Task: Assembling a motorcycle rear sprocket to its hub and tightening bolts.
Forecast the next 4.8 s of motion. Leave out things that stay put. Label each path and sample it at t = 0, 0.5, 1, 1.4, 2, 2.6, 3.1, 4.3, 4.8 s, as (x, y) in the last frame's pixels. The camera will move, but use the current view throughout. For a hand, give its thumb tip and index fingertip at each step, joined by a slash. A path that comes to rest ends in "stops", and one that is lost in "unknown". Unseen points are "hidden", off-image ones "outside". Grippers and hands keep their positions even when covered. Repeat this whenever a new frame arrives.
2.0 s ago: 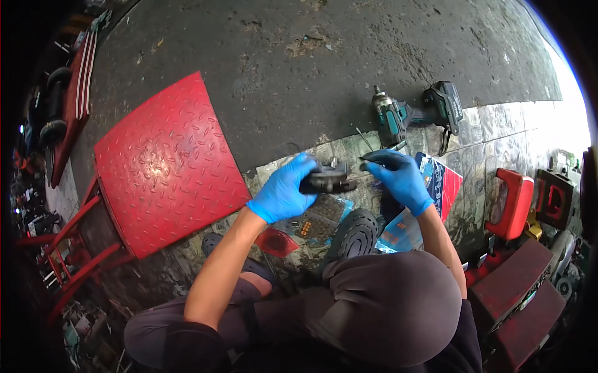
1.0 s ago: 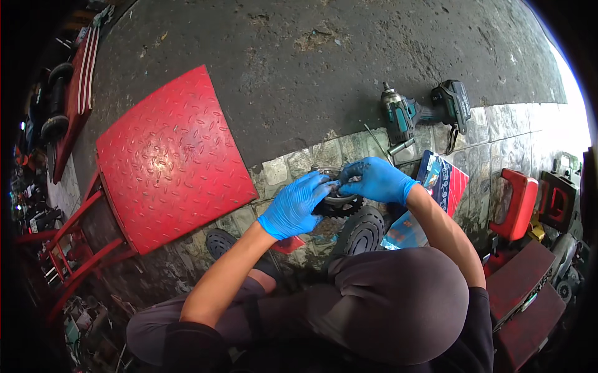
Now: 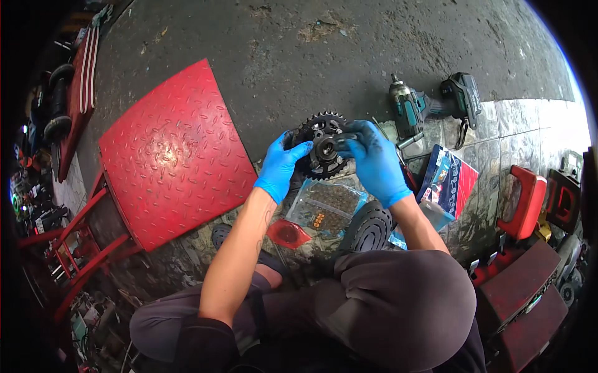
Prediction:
black toothed sprocket on hub: (324, 146) (317, 146) (320, 147) (318, 149) (325, 143) (327, 142) (329, 146) (318, 139) (309, 141)
teal and black cordless impact wrench: (433, 106) (433, 106) (433, 106) (433, 106) (433, 106) (433, 106) (433, 106) (430, 109) (447, 161)
long steel socket: (411, 141) (411, 141) (411, 141) (411, 141) (390, 142) (368, 143) hidden (347, 115) (357, 133)
left hand: (309, 148)/(309, 134) (306, 146)/(307, 133) (309, 152)/(310, 135) (309, 151)/(311, 134) (298, 134)/(308, 129) (301, 123)/(310, 127) (310, 121)/(314, 127) (292, 112)/(281, 121) (360, 106)/(357, 106)
right hand: (347, 149)/(344, 133) (321, 146)/(318, 132) (324, 143)/(324, 130) (323, 139)/(334, 135) (409, 153)/(400, 140) (370, 157)/(371, 143) (335, 138)/(336, 122) (432, 116)/(421, 91) (433, 169)/(434, 158)

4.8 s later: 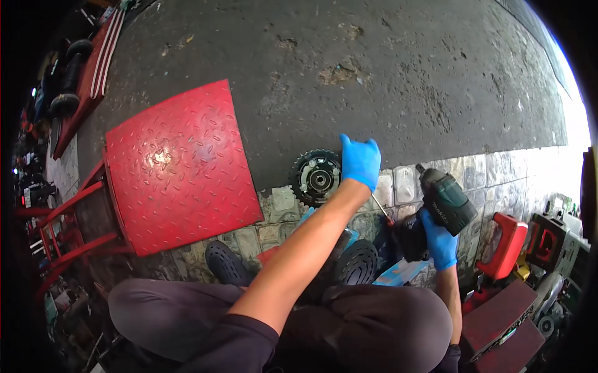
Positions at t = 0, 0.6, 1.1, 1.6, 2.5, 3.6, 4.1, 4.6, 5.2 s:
black toothed sprocket on hub: (318, 177) (318, 177) (318, 177) (334, 181) (344, 186) (337, 177) (334, 174) (338, 175) (345, 172)
teal and black cordless impact wrench: (435, 211) (417, 233) (363, 184) (371, 193) (394, 242) (383, 192) (379, 222) (380, 226) (386, 227)
long steel socket: (360, 177) (370, 205) (314, 162) (323, 168) (354, 191) (338, 163) (340, 197) stops
left hand: (365, 151)/(362, 150) (362, 212)/(392, 180) (320, 169)/(327, 135) (325, 183)/(311, 171) (339, 199)/(333, 179) (325, 168)/(324, 146) (344, 197)/(351, 184) (328, 183)/(335, 184) (333, 182)/(331, 173)
right hand: (422, 216)/(424, 206) (404, 243)/(400, 226) (351, 197)/(350, 186) (354, 204)/(349, 190) (372, 245)/(367, 227) (368, 202)/(369, 186) (368, 233)/(373, 224) (369, 234)/(373, 228) (369, 233)/(369, 220)

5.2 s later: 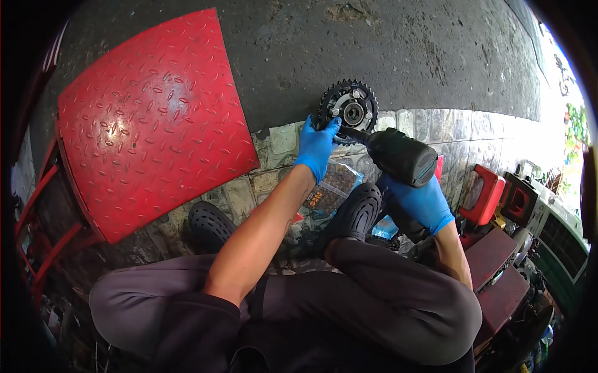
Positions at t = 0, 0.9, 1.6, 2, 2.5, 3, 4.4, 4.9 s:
teal and black cordless impact wrench: (404, 168) (398, 156) (389, 119) (389, 118) (388, 119) (402, 125) (413, 152) (412, 157)
long steel socket: (353, 134) (352, 133) (334, 102) (334, 102) (334, 102) (349, 106) (371, 134) (365, 130)
left hand: (336, 122)/(330, 113) (346, 129)/(353, 112) (334, 106)/(327, 91) (323, 99)/(337, 98) (325, 99)/(336, 96) (349, 114)/(343, 106) (334, 111)/(342, 112) (325, 95)/(338, 103)
right hand: (389, 174)/(388, 160) (384, 167)/(386, 156) (379, 132)/(379, 122) (381, 133)/(380, 124) (380, 131)/(379, 125) (393, 137)/(393, 127) (404, 166)/(404, 159) (400, 170)/(400, 156)

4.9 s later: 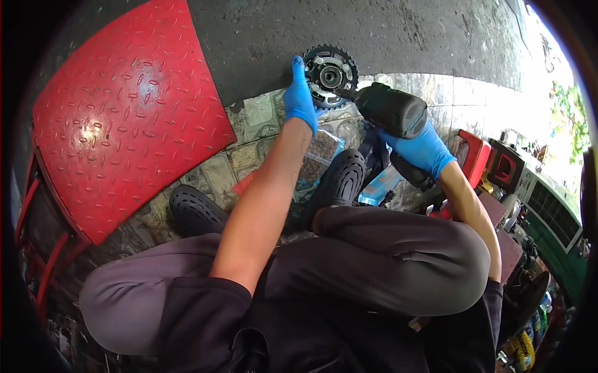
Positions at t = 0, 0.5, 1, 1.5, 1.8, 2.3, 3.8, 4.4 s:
teal and black cordless impact wrench: (394, 119) (396, 121) (397, 120) (396, 120) (427, 129) (477, 146) (412, 168) (375, 101)
long steel socket: (344, 93) (344, 97) (343, 97) (345, 97) (355, 99) hidden hidden (319, 85)
left hand: (300, 63)/(314, 71) (298, 62)/(315, 78) (300, 63)/(315, 78) (303, 60)/(317, 77) (305, 60)/(304, 77) (414, 136)/(402, 105) (363, 144)/(376, 136) (315, 74)/(313, 69)
right hand: (383, 133)/(382, 119) (387, 134)/(379, 120) (386, 133)/(384, 121) (389, 132)/(387, 121) (412, 147)/(410, 128) (440, 145)/(445, 119) (397, 181)/(394, 159) (367, 115)/(364, 104)

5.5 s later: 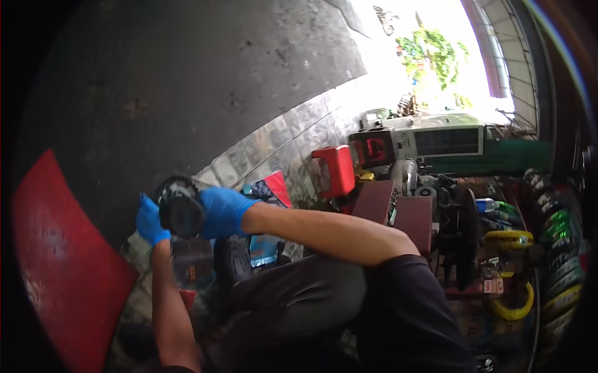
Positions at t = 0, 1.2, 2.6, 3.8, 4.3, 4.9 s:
black toothed sprocket on hub: (176, 189) (166, 185) (185, 196) (185, 196) (186, 194) (193, 202)
teal and black cordless impact wrench: (187, 216) (189, 206) (217, 174) (215, 172) (213, 172) (231, 178)
long steel socket: hidden hidden (176, 181) (174, 181) (176, 178) (193, 188)
left hand: (147, 199)/(149, 197) (167, 212)/(164, 186) (160, 162)/(161, 182) (154, 159)/(157, 180) (159, 163)/(161, 181) (195, 184)/(192, 174)
right hand: (204, 229)/(204, 220) (207, 219)/(211, 210) (219, 190)/(215, 184) (212, 190)/(208, 177) (211, 187)/(207, 173) (234, 196)/(233, 184)

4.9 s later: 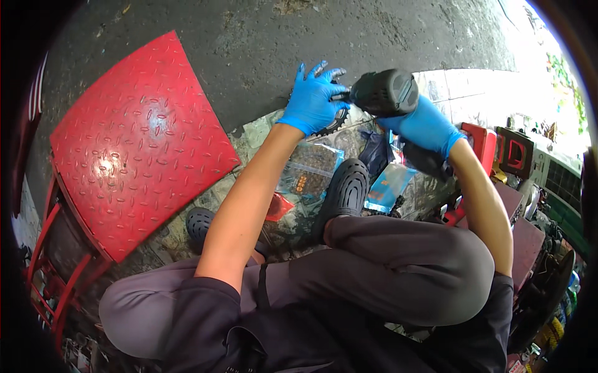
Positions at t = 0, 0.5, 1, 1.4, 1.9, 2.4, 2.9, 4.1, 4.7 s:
black toothed sprocket on hub: (335, 114) (325, 109) (331, 113) (328, 116) (333, 121) (343, 114) (326, 125) (340, 123) (327, 114)
teal and black cordless impact wrench: (389, 101) (385, 124) (389, 132) (393, 121) (391, 120) (400, 116) (368, 122) (396, 117) (386, 138)
long steel socket: (341, 97) (342, 104) (347, 106) (342, 103) (337, 103) (350, 96) hidden (347, 104) (344, 120)
left hand: (344, 96)/(343, 84) (331, 74)/(308, 90) (321, 76)/(307, 95) (318, 78)/(311, 94) (306, 91)/(305, 108) (318, 88)/(314, 102) (297, 96)/(296, 112) (347, 109)/(350, 100) (312, 82)/(304, 97)
right hand: (387, 120)/(387, 109) (388, 135)/(389, 132) (388, 138)/(383, 127) (388, 135)/(379, 124) (382, 133)/(372, 121) (390, 131)/(377, 115) (372, 138)/(376, 133) (391, 134)/(391, 126) (390, 148)/(385, 139)

